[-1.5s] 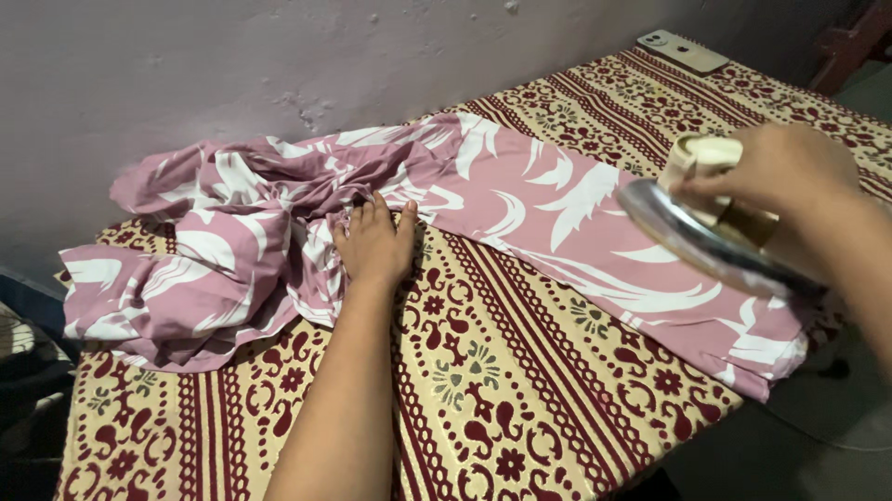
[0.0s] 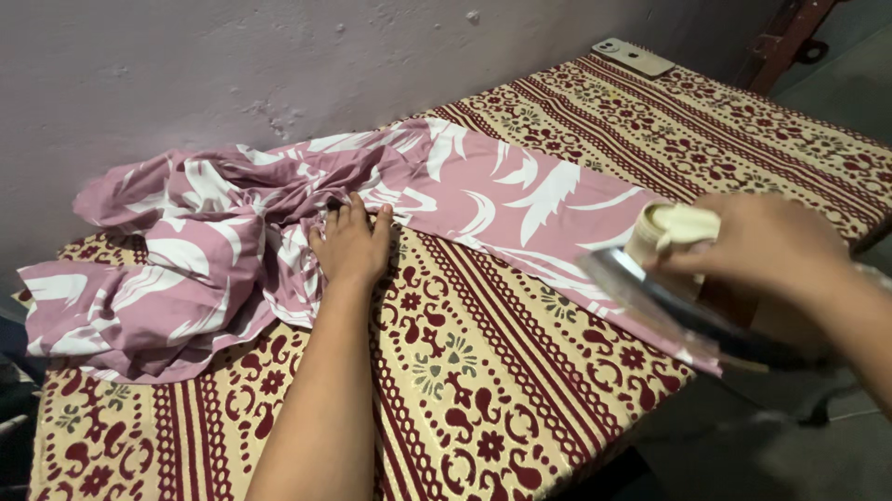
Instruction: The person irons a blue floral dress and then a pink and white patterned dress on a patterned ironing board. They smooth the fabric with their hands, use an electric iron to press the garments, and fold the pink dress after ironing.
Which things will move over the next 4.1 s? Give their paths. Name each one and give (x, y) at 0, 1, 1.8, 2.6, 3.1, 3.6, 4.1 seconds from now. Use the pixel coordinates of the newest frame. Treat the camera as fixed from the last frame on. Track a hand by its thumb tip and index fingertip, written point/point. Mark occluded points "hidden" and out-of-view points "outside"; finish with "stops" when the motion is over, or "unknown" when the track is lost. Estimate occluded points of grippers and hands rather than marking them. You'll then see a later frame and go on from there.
cream and chrome electric iron: (693, 295) (604, 264) (579, 186) (529, 143) (492, 230) (499, 143) (506, 204)
left hand: (386, 209)/(351, 192) (391, 212)/(369, 197) (391, 211)/(358, 199) (384, 204)/(358, 198) (383, 207)/(358, 201) (386, 208)/(356, 200) (393, 213)/(374, 197)
right hand: (670, 265)/(686, 235) (566, 254)/(579, 205) (541, 165)/(562, 144) (492, 125)/(529, 100) (460, 223)/(471, 178) (460, 121)/(502, 99) (472, 191)/(492, 162)

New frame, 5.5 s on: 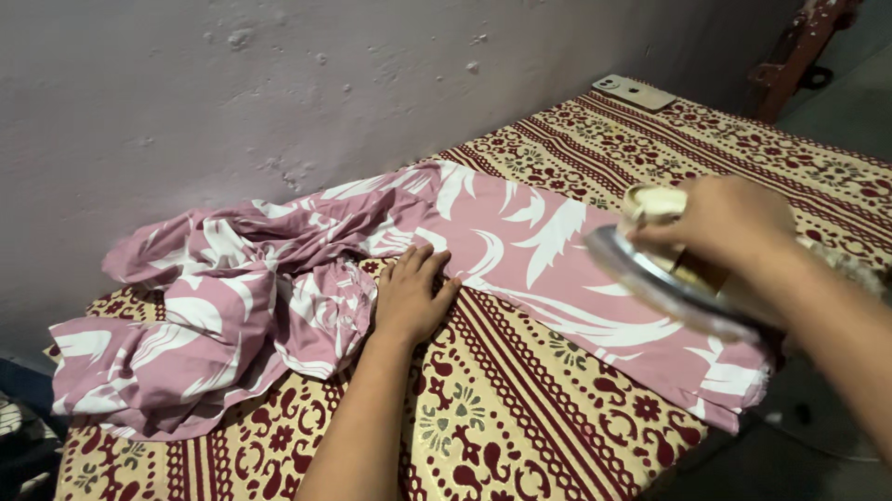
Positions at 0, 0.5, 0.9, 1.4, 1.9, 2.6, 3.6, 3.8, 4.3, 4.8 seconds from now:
cream and chrome electric iron: (679, 267) (683, 322) (693, 319) (749, 140) (797, 124) (753, 143) stops
pink and white patterned dress: (390, 234) (390, 234) (390, 234) (390, 234) (388, 238) (405, 240) (370, 204) (373, 246) (415, 289) (420, 300)
left hand: (456, 282)/(443, 252) (455, 272)/(445, 253) (517, 255)/(515, 245) (620, 264)/(600, 229) (601, 239)/(596, 213) (537, 262)/(520, 238) (368, 184)/(355, 156) (381, 265)/(377, 261) (445, 367)/(447, 347) (465, 294)/(464, 281)
right hand: (638, 241)/(675, 232) (638, 307)/(665, 278) (639, 294)/(675, 271) (720, 102)/(768, 99) (784, 150)/(817, 146) (649, 294)/(633, 273) (647, 210)/(629, 172) (676, 271)/(657, 236) (797, 320)/(760, 296) (748, 283)/(722, 269)

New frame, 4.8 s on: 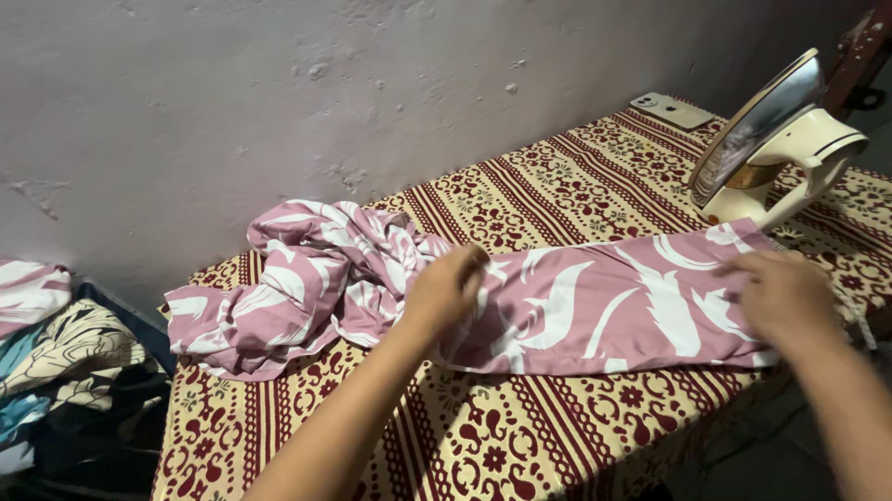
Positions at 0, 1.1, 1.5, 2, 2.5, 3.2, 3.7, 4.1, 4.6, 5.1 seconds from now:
pink and white patterned dress: (446, 292) (442, 308) (442, 315) (433, 308) (432, 304) (424, 308) (434, 312) (439, 301) (449, 322) (450, 321)
left hand: (479, 280)/(479, 271) (413, 281)/(393, 255) (374, 353)/(310, 280) (315, 286)/(279, 265) (282, 281)/(238, 253) (368, 336)/(347, 293) (426, 385)/(415, 341) (401, 370)/(411, 354) (425, 356)/(427, 350) (415, 295)/(409, 268)
right hand: (746, 286)/(722, 272) (654, 279)/(686, 245) (633, 287)/(663, 249) (613, 285)/(643, 251) (619, 286)/(646, 251) (645, 292)/(677, 256) (681, 305)/(707, 264) (755, 298)/(746, 280) (768, 292)/(753, 272) (666, 260)/(669, 237)

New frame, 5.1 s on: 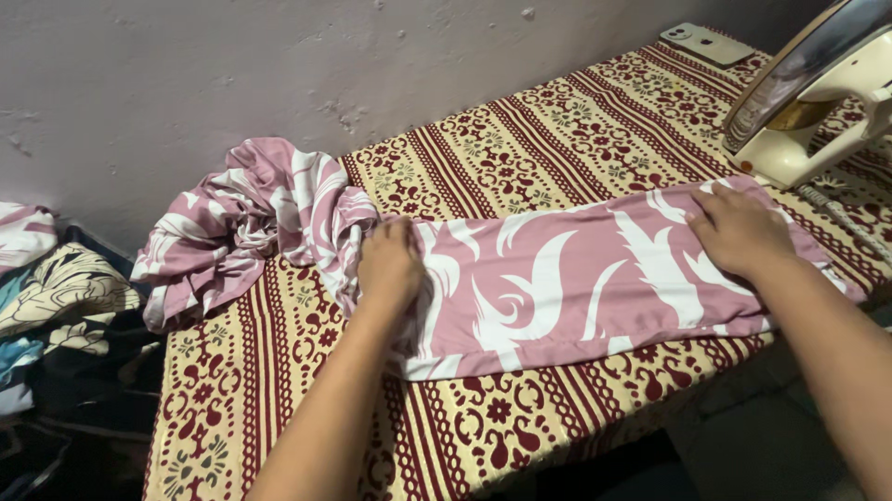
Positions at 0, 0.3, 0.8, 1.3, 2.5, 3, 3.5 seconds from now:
pink and white patterned dress: (453, 278) (452, 282) (442, 261) (429, 253) (448, 253) stops
left hand: (410, 250)/(405, 221) (394, 231)/(388, 215) (376, 211)/(362, 195) (469, 298)/(441, 250) (453, 321)/(422, 273) (455, 329)/(424, 278) (475, 310)/(443, 261)
right hand: (691, 218)/(697, 192) (710, 197)/(702, 176) (674, 172)/(685, 152) (673, 216)/(697, 187) (803, 227)/(798, 216) (779, 233)/(801, 229) (669, 229)/(679, 193)

